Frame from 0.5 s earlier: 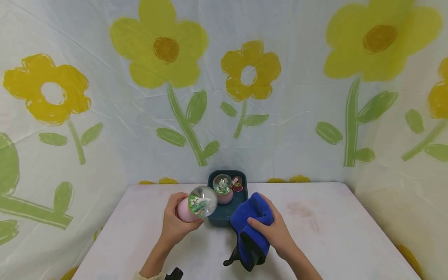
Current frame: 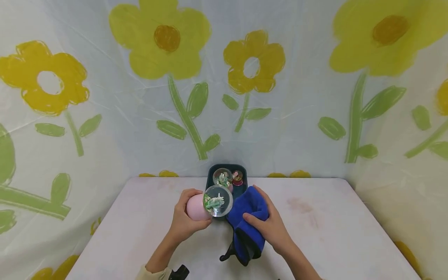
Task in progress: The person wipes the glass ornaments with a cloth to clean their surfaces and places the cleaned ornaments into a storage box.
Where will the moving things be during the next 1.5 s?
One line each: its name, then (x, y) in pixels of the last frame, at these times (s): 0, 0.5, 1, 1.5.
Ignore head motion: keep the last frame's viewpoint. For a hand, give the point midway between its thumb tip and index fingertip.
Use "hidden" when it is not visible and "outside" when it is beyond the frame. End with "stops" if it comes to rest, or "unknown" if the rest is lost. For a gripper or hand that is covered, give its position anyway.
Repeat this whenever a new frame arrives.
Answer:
glass snow globe with pink base: (211, 203) (220, 205) (221, 207) (218, 208)
blue and black cleaning cloth: (247, 223) (237, 230) (237, 230) (239, 223)
right hand: (256, 200) (246, 204) (251, 206) (243, 205)

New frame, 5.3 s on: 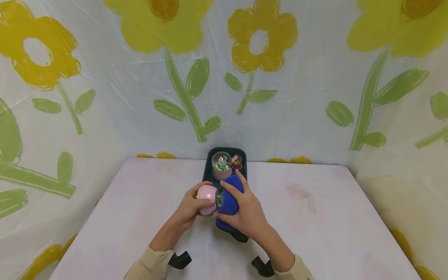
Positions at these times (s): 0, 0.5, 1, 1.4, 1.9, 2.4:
blue and black cleaning cloth: (231, 208) (230, 208) (228, 220) (229, 220) (237, 222) (231, 218)
left hand: (221, 192) (219, 191) (219, 194) (218, 197) (224, 202) (216, 195)

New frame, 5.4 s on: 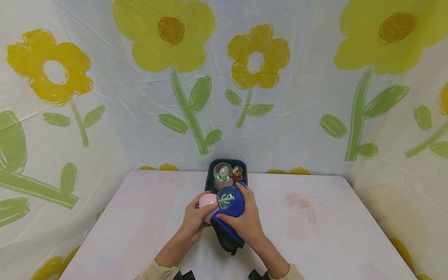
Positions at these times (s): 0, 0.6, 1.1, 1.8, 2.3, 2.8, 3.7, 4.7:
glass snow globe with pink base: (219, 202) (220, 205) (211, 217) (214, 204) (214, 209) (215, 210) (216, 212) (216, 216)
blue and black cleaning cloth: (230, 219) (232, 216) (232, 235) (226, 222) (230, 215) (229, 233) (236, 226) (238, 235)
left hand: (220, 198) (222, 200) (218, 211) (216, 198) (216, 204) unknown
right hand: (234, 199) (228, 209) (221, 223) (228, 202) (225, 212) (221, 224) (231, 210) (231, 213)

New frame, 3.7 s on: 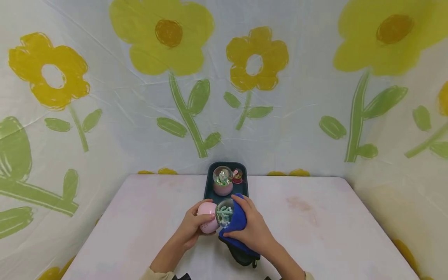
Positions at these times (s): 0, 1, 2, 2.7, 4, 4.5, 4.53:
glass snow globe with pink base: (217, 215) (218, 220) (220, 206) (225, 219) (220, 215) stops
blue and black cleaning cloth: (238, 230) (241, 239) (235, 221) (246, 239) (235, 233) (243, 234) (243, 233)
left hand: (221, 207) (223, 214) (222, 201) (230, 215) (228, 211) (228, 218) (227, 217)

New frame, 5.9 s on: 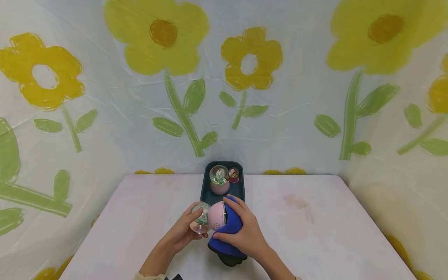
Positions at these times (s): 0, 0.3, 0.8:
blue and black cleaning cloth: (228, 232) (235, 225) (225, 225)
right hand: (228, 215) (237, 206) (225, 213)

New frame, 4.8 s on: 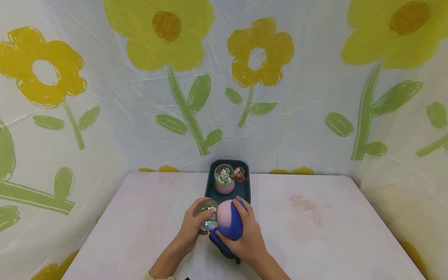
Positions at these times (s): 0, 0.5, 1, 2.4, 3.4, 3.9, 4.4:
blue and black cleaning cloth: (229, 229) (231, 229) (234, 243) (234, 235) stops
left hand: (218, 205) (220, 208) (225, 212) (224, 208) (222, 208) (218, 207) (221, 212)
right hand: (232, 217) (224, 219) (228, 221) (230, 217) (230, 215) (236, 210) (226, 225)

